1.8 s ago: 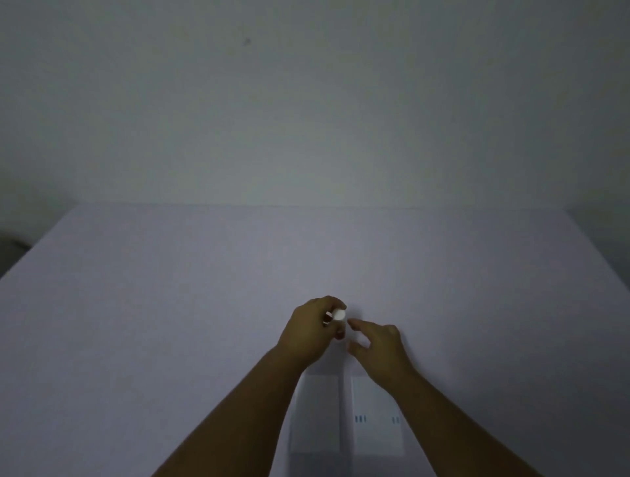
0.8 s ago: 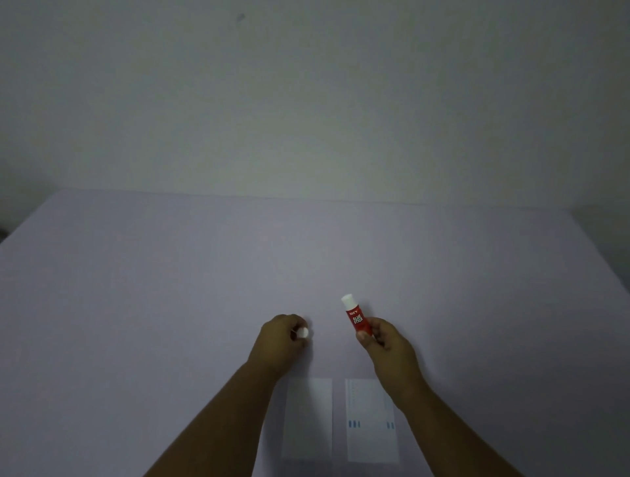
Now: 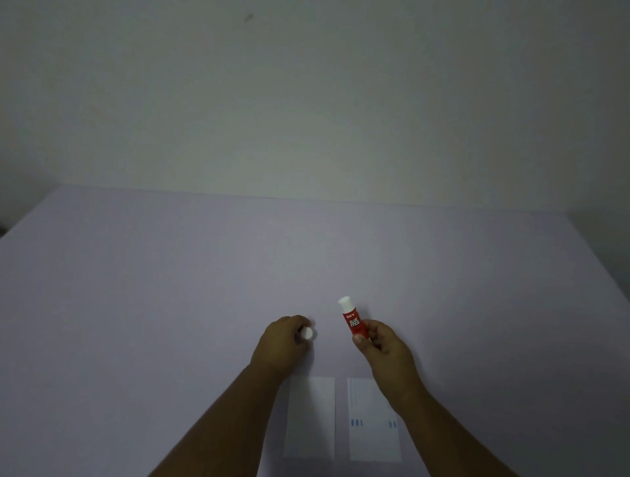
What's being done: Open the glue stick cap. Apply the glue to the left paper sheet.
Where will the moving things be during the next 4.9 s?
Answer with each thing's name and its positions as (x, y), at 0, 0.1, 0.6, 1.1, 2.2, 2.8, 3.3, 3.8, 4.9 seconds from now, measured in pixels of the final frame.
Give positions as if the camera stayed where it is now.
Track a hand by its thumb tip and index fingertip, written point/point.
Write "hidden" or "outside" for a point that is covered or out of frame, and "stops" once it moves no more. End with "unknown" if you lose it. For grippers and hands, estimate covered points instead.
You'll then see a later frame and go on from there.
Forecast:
red glue stick: (354, 322) (355, 322) (351, 320) (336, 329) (339, 353) (336, 348) (337, 349) (341, 357) (340, 355)
left hand: (307, 335)/(310, 321) (307, 336)/(310, 322) (317, 313)/(315, 290) (324, 310)/(328, 302) (327, 332)/(331, 317) (322, 324)/(327, 316) (320, 327)/(330, 318) (326, 336)/(334, 320) (327, 333)/(334, 322)
right hand: (353, 336)/(357, 324) (353, 336)/(357, 324) (350, 334)/(353, 324) (339, 353)/(340, 332) (367, 343)/(343, 394) (360, 350)/(341, 368) (364, 345)/(342, 387) (369, 343)/(352, 399) (359, 349)/(333, 370)

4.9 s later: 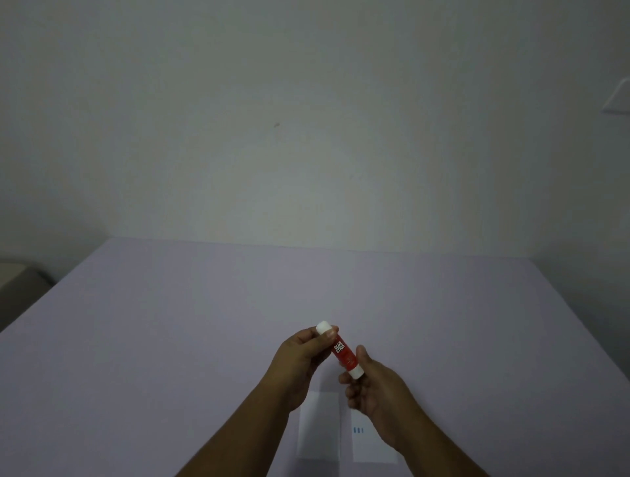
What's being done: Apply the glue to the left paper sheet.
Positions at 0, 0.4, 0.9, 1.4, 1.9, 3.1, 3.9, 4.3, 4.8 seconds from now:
red glue stick: (342, 350) (358, 363) (356, 388) (327, 428) (326, 418) (342, 439) (357, 383) (362, 342) (350, 350)
left hand: (332, 332)/(337, 329) (327, 372)/(322, 353) (317, 448)/(310, 393) stops
right hand: (355, 348)/(337, 366) (363, 370)/(356, 372) (363, 396)/(355, 384) (336, 433)/(327, 414) (333, 424)/(325, 408) (356, 460)/(344, 440) (362, 389)/(358, 374) (354, 352)/(358, 345) (346, 357)/(351, 351)

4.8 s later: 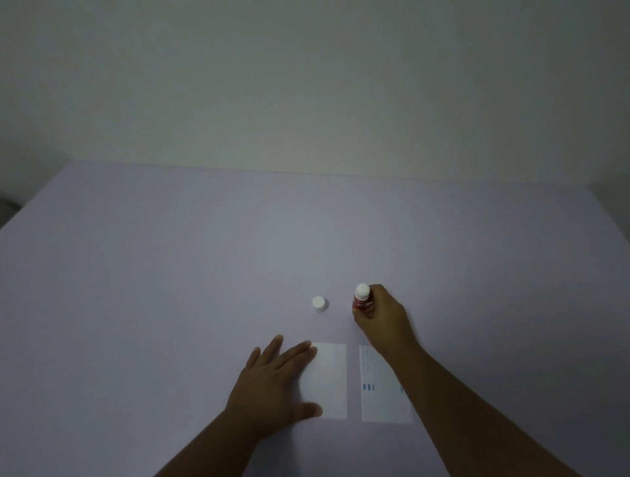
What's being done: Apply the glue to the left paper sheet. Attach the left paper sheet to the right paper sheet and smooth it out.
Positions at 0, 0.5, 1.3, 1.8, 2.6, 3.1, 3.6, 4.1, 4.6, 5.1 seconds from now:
white paper sheet with black markings: (325, 381) (325, 381) (325, 381) (325, 381) (326, 375) (330, 366) (358, 353) (385, 362) (387, 378) (385, 385)
left hand: (319, 407)/(311, 342) (318, 406)/(310, 341) (318, 403)/(310, 341) (317, 403)/(309, 341) (314, 384)/(302, 348) (310, 376)/(308, 389) (328, 353)/(344, 376) (346, 353)/(378, 382) (356, 393)/(361, 407) (351, 391)/(347, 415)
right hand: (355, 306)/(361, 298) (355, 310)/(359, 294) (347, 412)/(340, 407) (355, 420)/(351, 423) (355, 410)/(356, 421) (347, 409)/(341, 398) (355, 382)/(345, 376) (390, 386)/(386, 397) (416, 402)/(415, 412) (413, 407)/(417, 422)

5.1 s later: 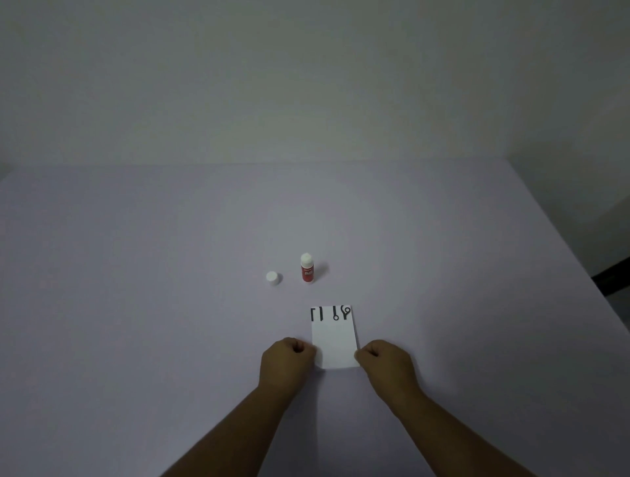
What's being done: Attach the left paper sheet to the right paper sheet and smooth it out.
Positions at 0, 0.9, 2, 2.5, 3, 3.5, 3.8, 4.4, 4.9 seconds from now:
left hand: (305, 347)/(300, 366) (308, 349)/(308, 363) (309, 348)/(308, 358) (312, 348)/(308, 351) (320, 349)/(320, 310) (321, 355)/(319, 311) stops
right hand: (360, 354)/(363, 365) (359, 353)/(371, 364) (355, 347)/(369, 362) (352, 347)/(366, 360) (350, 346)/(363, 355) (350, 345)/(360, 359) (347, 347)/(351, 341) (338, 358)/(330, 339) (344, 331)/(336, 312)

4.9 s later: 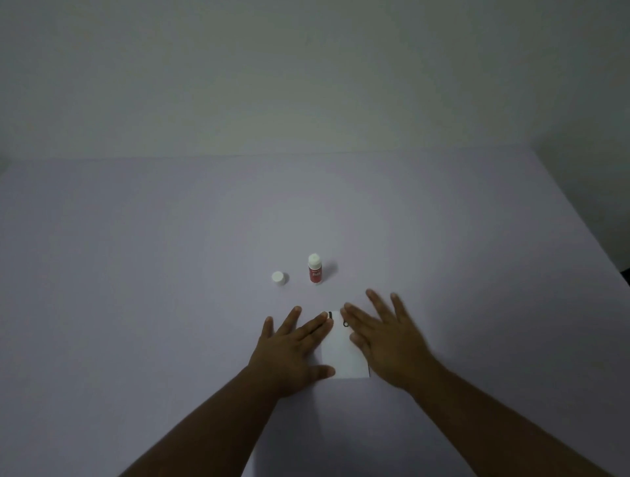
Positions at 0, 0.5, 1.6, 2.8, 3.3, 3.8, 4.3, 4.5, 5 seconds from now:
right hand: (355, 336)/(347, 314) (361, 333)/(353, 307) (354, 366)/(343, 344) (366, 381)/(358, 359) (363, 382)/(360, 365) (355, 361)/(350, 341) (361, 391)/(347, 366) (366, 346)/(360, 327) (361, 365)/(357, 348)

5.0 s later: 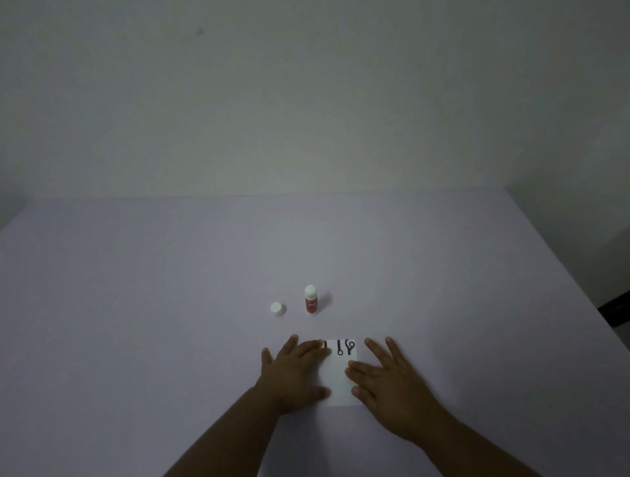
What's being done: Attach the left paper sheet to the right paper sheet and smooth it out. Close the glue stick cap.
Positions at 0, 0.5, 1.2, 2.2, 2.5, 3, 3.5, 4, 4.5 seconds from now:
left hand: (330, 389)/(327, 343) (308, 329)/(297, 320) (317, 299)/(318, 298) (298, 288)/(304, 296) (301, 287)/(306, 294) (296, 288)/(299, 294) (298, 288)/(299, 294) (296, 284)/(295, 291) (296, 276)/(294, 282)
right hand: (356, 393)/(352, 377) (344, 377)/(345, 372) (344, 336)/(339, 330) (328, 312)/(325, 317) (323, 313)/(319, 319) (324, 313)/(319, 318) (313, 326)/(330, 322) (319, 307)/(320, 309) (325, 301)/(321, 302)

